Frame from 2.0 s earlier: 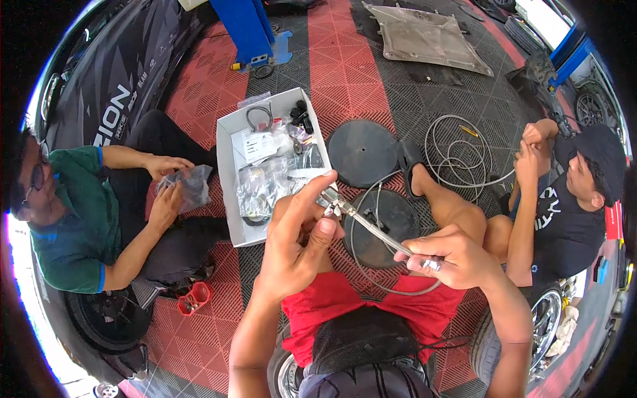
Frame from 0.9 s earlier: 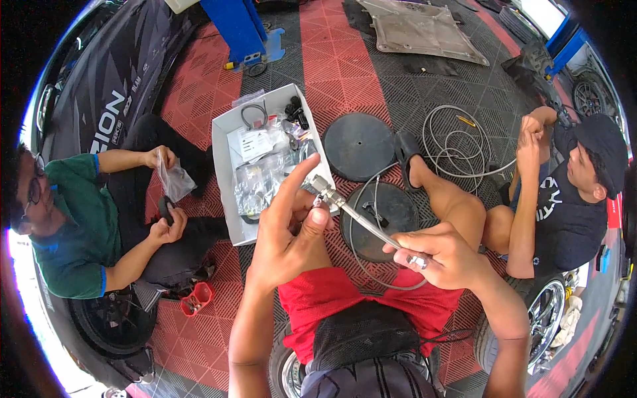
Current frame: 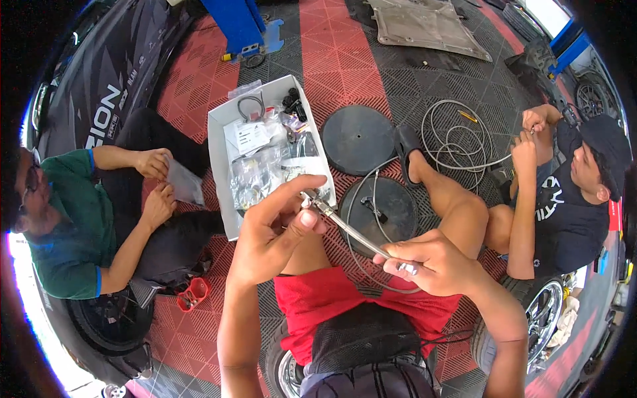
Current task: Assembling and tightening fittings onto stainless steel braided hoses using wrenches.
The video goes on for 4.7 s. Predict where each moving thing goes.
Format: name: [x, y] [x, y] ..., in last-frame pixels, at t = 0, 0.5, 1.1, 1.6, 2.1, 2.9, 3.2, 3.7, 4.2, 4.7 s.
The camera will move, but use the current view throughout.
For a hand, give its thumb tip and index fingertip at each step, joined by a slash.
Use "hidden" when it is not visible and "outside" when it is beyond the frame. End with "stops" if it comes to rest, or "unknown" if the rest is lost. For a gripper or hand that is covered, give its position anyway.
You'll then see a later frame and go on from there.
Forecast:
braided steel hose with metal fitting: [364, 241] [370, 236] [365, 235] [357, 238] [355, 244] [491, 99] [546, 238] [514, 306] [429, 273] [416, 270]
chrome combination wrench: [407, 268] [414, 266] [393, 276] [386, 277] [391, 278] [549, 189] [557, 274] [525, 277] [453, 229] [468, 228]
left hand: [316, 213]/[318, 179] [323, 195]/[333, 172] [321, 185]/[332, 185] [326, 186]/[335, 182] [325, 195]/[336, 182] [381, 54]/[375, 31] [524, 201]/[519, 167] [501, 264]/[507, 238] [433, 227]/[440, 216] [421, 216]/[424, 212]
right hand: [397, 264]/[378, 248] [394, 268]/[382, 253] [392, 269]/[378, 247] [379, 270]/[367, 252] [373, 278]/[362, 267] [529, 163]/[526, 130] [534, 273]/[543, 247] [535, 281]/[538, 268] [457, 237]/[453, 228] [456, 236]/[456, 232]

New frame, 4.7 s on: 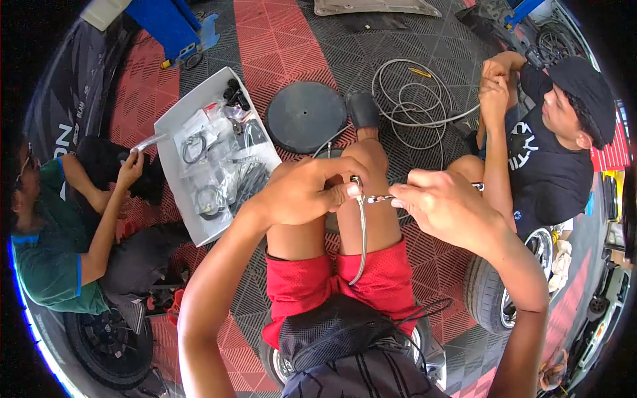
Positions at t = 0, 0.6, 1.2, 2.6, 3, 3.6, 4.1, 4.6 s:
chrome combination wrench: [418, 194] [416, 200] [415, 206] [409, 219] stops
left hand: [357, 190]/[362, 185] [363, 189]/[369, 183] [359, 204]/[371, 195] [352, 220]/[359, 207] [353, 219]/[360, 214] [352, 220]/[368, 196] [356, 221]/[362, 194] [347, 216]/[361, 197]
right hand: [405, 206]/[405, 201] [403, 208]/[405, 199] [403, 217]/[399, 206] [391, 234]/[392, 222] [392, 235]/[394, 224] [394, 232]/[394, 221] stops

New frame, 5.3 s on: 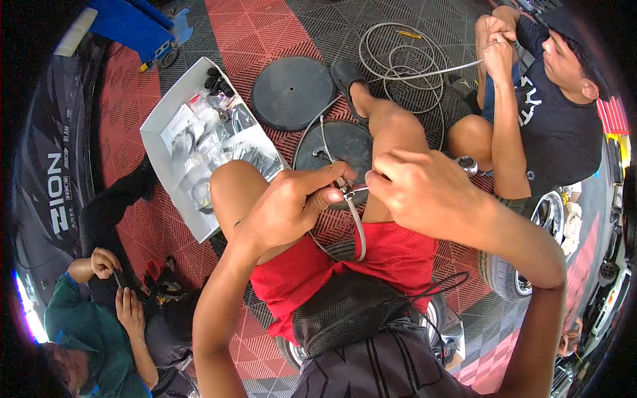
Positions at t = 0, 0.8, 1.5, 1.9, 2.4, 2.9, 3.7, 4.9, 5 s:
braided steel hose with metal fitting: [362, 237] [376, 238] [364, 236] [365, 236] [358, 217] [368, 228] [349, 248] [342, 247] [343, 245]
chrome combination wrench: [406, 179] [394, 169] [393, 169] [402, 207] [408, 232] [393, 184] [360, 181] [362, 200] [363, 200]
left hand: [338, 194]/[351, 173] [351, 220]/[362, 188] [338, 210]/[348, 182] [345, 201]/[348, 180] [346, 204]/[350, 179] [347, 207]/[351, 177] [338, 197]/[336, 186] [334, 206]/[328, 198] [334, 204]/[329, 196]
right hand: [388, 194]/[387, 183] [392, 181]/[380, 177] [393, 176]/[388, 171] [415, 221]/[406, 196] [391, 235]/[387, 206] [395, 203]/[396, 194] [357, 192]/[357, 177] [370, 202]/[361, 186] [374, 200]/[366, 185]

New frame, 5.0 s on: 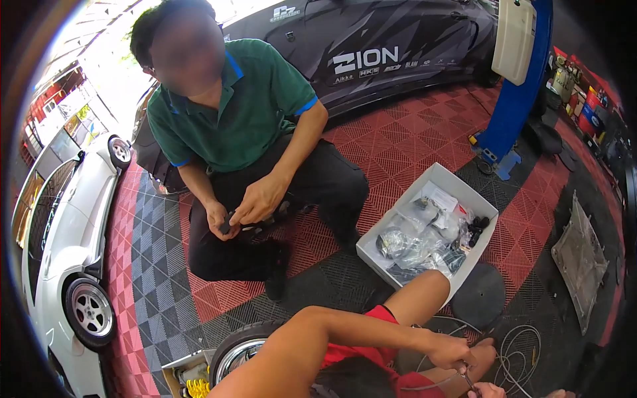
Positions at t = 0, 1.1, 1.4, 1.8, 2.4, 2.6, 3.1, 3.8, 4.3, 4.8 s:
braided steel hose with metal fitting: [433, 385] [435, 392] [433, 393] [444, 392] [454, 387] [465, 395] [456, 394] [464, 366] [468, 374] [468, 371]
chrome combination wrench: [471, 386] [485, 388] [483, 388] [494, 387] [494, 380] [498, 384] [494, 382] outside stops
left hand: [461, 373]/[463, 368] [471, 376]/[475, 373] [470, 377]/[473, 374] [476, 376]/[477, 372] [470, 371]/[485, 368] [481, 378]/[490, 376] [476, 369]/[483, 365] [488, 334]/[485, 328] [486, 351]/[488, 339] [488, 349]/[486, 336]
right hand: [475, 391]/[478, 384] outside/[492, 386] outside/[492, 385] [504, 395]/[503, 382] [500, 387]/[501, 378] [500, 389]/[500, 383] [493, 391]/[496, 382] outside outside outside

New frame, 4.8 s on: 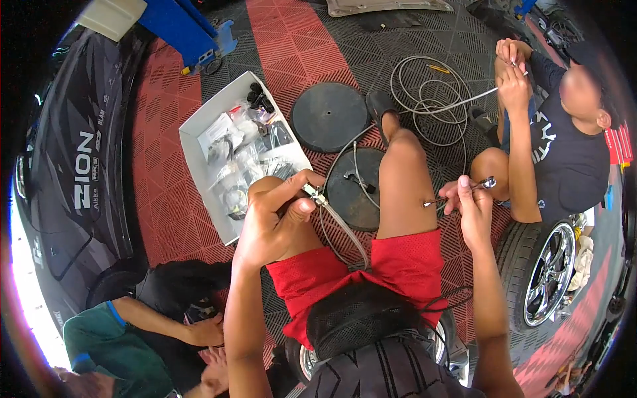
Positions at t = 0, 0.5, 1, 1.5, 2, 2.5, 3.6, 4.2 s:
braided steel hose with metal fitting: [350, 235] [367, 236] [374, 255] [359, 230] [362, 259] [391, 236] hidden hidden
chrome combination wrench: [460, 195] [409, 215] [390, 239] [361, 263] [405, 236] [420, 190] [397, 140] [474, 271]
left hand: [321, 202]/[315, 183] [333, 202]/[332, 184] [330, 204]/[331, 186] [334, 207]/[333, 189] [349, 213]/[349, 189] [359, 212]/[361, 185] [324, 201]/[317, 175] [353, 185]/[346, 171]
right hand: [462, 177]/[449, 192] [438, 217]/[419, 209] [394, 254]/[393, 246] [339, 280]/[353, 273] [428, 224]/[411, 259] [431, 146]/[443, 198] [361, 140]/[361, 169] [477, 247]/[473, 233]

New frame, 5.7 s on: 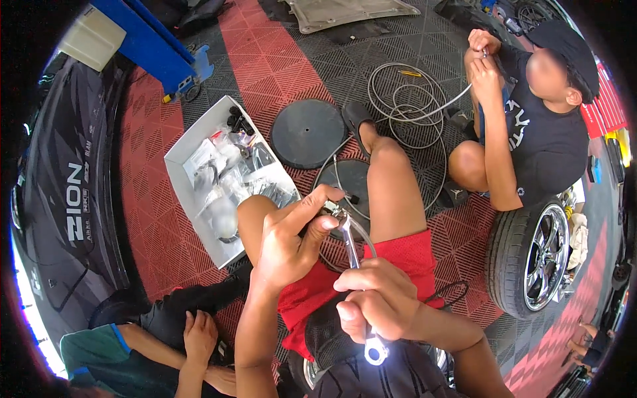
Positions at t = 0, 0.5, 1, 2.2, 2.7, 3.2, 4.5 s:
braided steel hose with metal fitting: [366, 240] [375, 243] [357, 267] [376, 235] [354, 234] [356, 236] [381, 255]
chrome combination wrench: [358, 279] [356, 281] [386, 270] [400, 254] [383, 254] [386, 253] [361, 279]
left hand: [337, 217]/[336, 193] [345, 217]/[343, 194] [347, 223]/[347, 199] [367, 230]/[374, 214] [350, 239]/[353, 219] [352, 236]/[356, 224] [355, 225]/[358, 213]
right hand: [338, 300]/[360, 302] [329, 302]/[350, 301] [373, 278]/[383, 283] [383, 238]/[374, 232] [358, 240]/[358, 248] [359, 242]/[357, 253] [336, 288]/[350, 292]

